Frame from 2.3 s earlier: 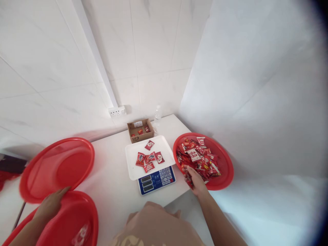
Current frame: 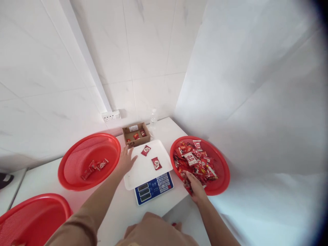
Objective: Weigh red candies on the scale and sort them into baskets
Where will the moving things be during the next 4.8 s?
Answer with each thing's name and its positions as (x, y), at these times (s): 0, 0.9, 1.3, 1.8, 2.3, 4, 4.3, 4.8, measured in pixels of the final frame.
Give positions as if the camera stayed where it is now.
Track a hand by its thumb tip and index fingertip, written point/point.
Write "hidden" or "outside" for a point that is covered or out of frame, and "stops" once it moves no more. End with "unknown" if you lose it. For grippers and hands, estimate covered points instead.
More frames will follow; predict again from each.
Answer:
red and white candy packet: (146, 150) (119, 155) hidden hidden hidden hidden hidden hidden
red and white candy packet: (156, 163) (119, 155) hidden hidden hidden hidden hidden hidden
small dark red candy packet: (187, 184) (164, 166) (134, 164) stops
left hand: (136, 155)/(132, 148) (123, 154)/(121, 150) (108, 160)/(96, 154) (132, 163)/(128, 156) (159, 173)/(156, 163) (134, 175)/(137, 176) (136, 174)/(139, 176) (137, 177)/(138, 179)
right hand: (184, 171)/(184, 171) (164, 155)/(163, 156) unknown

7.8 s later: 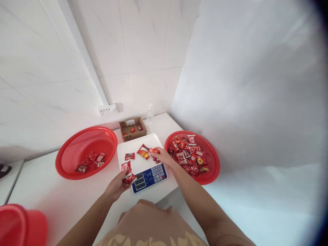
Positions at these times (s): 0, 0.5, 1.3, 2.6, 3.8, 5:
pair of red and white candy packets: (128, 173) (125, 175) (152, 183) (185, 169) (183, 169) (182, 168)
few small red candy packets: (155, 154) (147, 154) (137, 162) (141, 156) (139, 159) (136, 152)
left hand: (128, 168)/(130, 172) (126, 169)/(128, 174) (154, 185)/(153, 185) (149, 164)/(147, 151) (118, 156)/(116, 150) (142, 155)/(144, 150)
right hand: (151, 153)/(152, 152) (151, 153)/(148, 148) (158, 176)/(158, 166) (187, 165)/(190, 161) (184, 166)/(186, 161) (183, 166)/(186, 161)

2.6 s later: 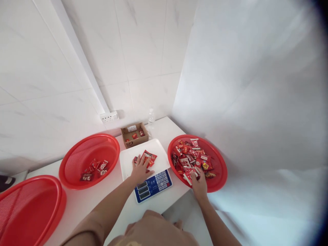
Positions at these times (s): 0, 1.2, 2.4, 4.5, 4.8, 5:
red and yellow snack packet: (150, 158) (150, 158) (147, 156) hidden (19, 242) (19, 242)
few small red candy packets: (143, 163) (142, 166) (139, 159) hidden (36, 213) (44, 211)
left hand: (153, 171)/(150, 157) (120, 164)/(118, 158) (145, 161)/(147, 156) unknown

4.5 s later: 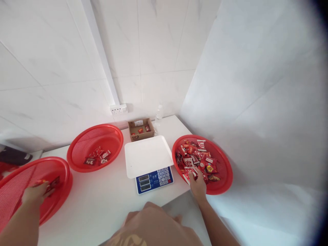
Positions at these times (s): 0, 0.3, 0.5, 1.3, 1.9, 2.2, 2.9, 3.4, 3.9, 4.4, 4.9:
pair of red and white candy packets: (189, 175) (189, 174) (191, 175) (160, 172) (152, 153) stops
few small red candy packets: hidden (50, 186) (57, 185) stops
bunch of red candy packets: hidden hidden hidden hidden hidden hidden (206, 165) (164, 165) (150, 172) (145, 177) (150, 181)
small red and white candy packet: hidden hidden hidden hidden hidden hidden hidden hidden (155, 166) (152, 153) (152, 153)
right hand: (191, 172)/(194, 167) (191, 171)/(194, 167) (192, 171)/(195, 167) (168, 171)/(168, 164) (195, 176)/(196, 170) (189, 177)/(195, 167) (201, 165)/(206, 161) (162, 166)/(165, 161) (150, 171)/(152, 165) (152, 169)/(151, 163) (154, 168)/(152, 165)

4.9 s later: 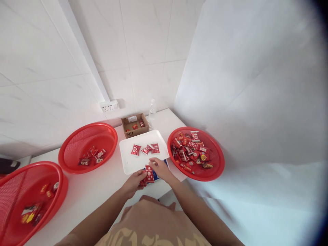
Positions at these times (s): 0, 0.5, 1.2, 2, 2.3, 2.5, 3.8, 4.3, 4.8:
bunch of red candy packets: (147, 176) (139, 169) (142, 174) (142, 175) (143, 172) (144, 172) (140, 178) stops
red snack packet with yellow logo: hidden hidden hidden hidden (195, 162) (189, 153) (146, 153) stops
left hand: (148, 172)/(147, 175) (138, 166)/(140, 167) (145, 165)/(145, 168) (144, 167)/(145, 169) (146, 164)/(146, 167) (145, 163)/(147, 167) (142, 170)/(141, 174) stops
right hand: (150, 162)/(148, 160) (149, 155)/(145, 152) (194, 155)/(194, 149) (191, 162)/(191, 156) (194, 162)/(194, 159) (191, 151)/(193, 149) (195, 155)/(194, 151) (196, 157)/(193, 153) (181, 167)/(181, 159)

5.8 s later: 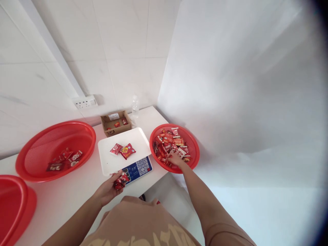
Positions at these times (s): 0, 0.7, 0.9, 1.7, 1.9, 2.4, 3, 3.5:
small red candy packets: (167, 161) (153, 147) (142, 144) (137, 145) (135, 144) stops
red and white candy packet: hidden hidden hidden hidden hidden hidden (134, 161) (130, 149)
left hand: (124, 171)/(122, 177) (123, 172)/(121, 179) (121, 172)/(120, 178) (119, 172)/(119, 179) (120, 170)/(121, 177) (126, 167)/(127, 175) (126, 163)/(126, 168) (124, 168)/(123, 176)
right hand: (166, 160)/(168, 159) (151, 147)/(152, 147) (139, 145)/(140, 143) (141, 146)/(141, 143) (137, 154)/(137, 151) (129, 174)/(129, 176) (134, 165)/(134, 167) (133, 155)/(133, 157)

